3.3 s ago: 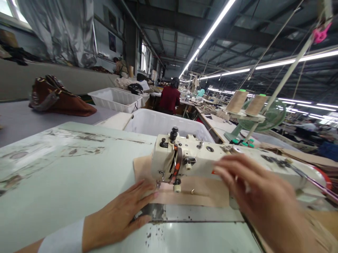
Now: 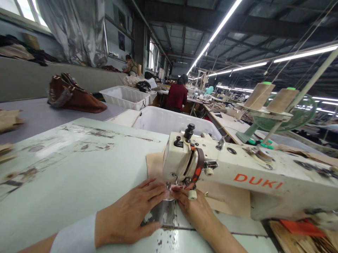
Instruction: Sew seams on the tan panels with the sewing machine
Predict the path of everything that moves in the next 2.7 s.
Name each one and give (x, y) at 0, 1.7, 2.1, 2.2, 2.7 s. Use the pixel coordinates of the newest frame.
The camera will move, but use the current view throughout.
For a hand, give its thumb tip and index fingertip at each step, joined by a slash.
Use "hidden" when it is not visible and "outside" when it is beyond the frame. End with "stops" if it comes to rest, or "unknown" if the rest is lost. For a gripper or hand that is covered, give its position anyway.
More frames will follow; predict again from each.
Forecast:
tan panel with zipper pocket: (203, 192) outside outside outside outside
right hand: (176, 196)/(168, 193) outside outside outside outside

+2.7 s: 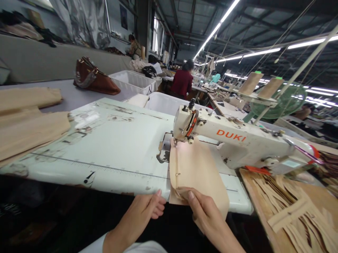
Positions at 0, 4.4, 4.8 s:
tan panel with zipper pocket: (196, 174) (192, 157) (193, 157)
left hand: (164, 189)/(167, 207) (169, 155)/(179, 148) (164, 162)/(178, 158)

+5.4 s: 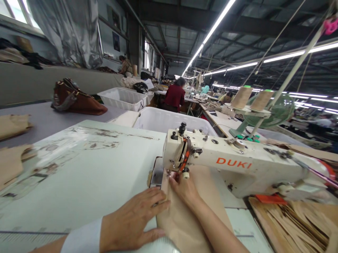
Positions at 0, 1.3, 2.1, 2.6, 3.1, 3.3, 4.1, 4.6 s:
tan panel with zipper pocket: (194, 207) (194, 188) (191, 187) (193, 188) (193, 187) (192, 189) (182, 219) (184, 206)
left hand: (162, 235)/(171, 206) (159, 216)/(171, 188) (164, 206)/(172, 180) (165, 206)/(173, 179) (167, 205)/(174, 180) (166, 201)/(174, 179) (162, 204)/(170, 183) (161, 202)/(170, 181)
right hand: (174, 177)/(174, 178) (177, 190)/(170, 178) (178, 183)/(171, 178) (178, 182)/(172, 178) (178, 184)/(171, 180) (184, 179)/(179, 178) (179, 188)/(174, 177) (175, 189)/(170, 177)

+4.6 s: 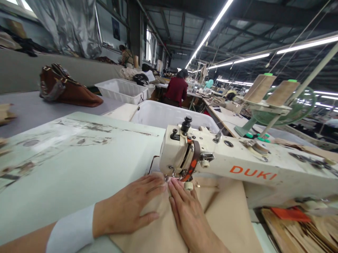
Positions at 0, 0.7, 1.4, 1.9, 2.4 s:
tan panel with zipper pocket: (185, 221) (186, 216) (187, 220) outside outside
left hand: (156, 216)/(168, 189) (157, 210)/(169, 185) (156, 210)/(168, 185) outside/(121, 241) (58, 247)/(84, 227)
right hand: (174, 198)/(168, 182) (173, 195)/(169, 180) (172, 194)/(169, 179) outside/(200, 248) outside

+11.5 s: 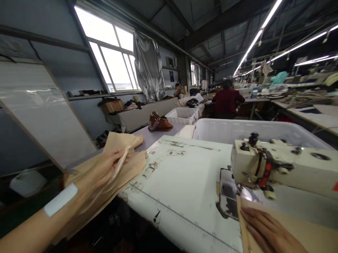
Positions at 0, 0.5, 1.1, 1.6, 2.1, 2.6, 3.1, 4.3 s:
tan lining panel with zipper edge: (290, 232) outside outside outside outside outside outside (328, 251)
tan panel with slit opening: (108, 172) (221, 237) (210, 229) (208, 238) outside outside outside (216, 212)
left hand: (125, 154)/(126, 153) (243, 212)/(251, 219) (239, 202)/(241, 198) (236, 211)/(235, 197) (238, 211)/(242, 200) (236, 213)/(240, 205) (243, 226)/(244, 206) (237, 214)/(244, 196)
right hand: (252, 233)/(241, 216) (255, 237)/(240, 217) (252, 241)/(241, 216) (253, 240)/(240, 215) (254, 236)/(239, 219) (254, 235)/(239, 216) (273, 220)/(254, 209) (259, 214)/(241, 197)

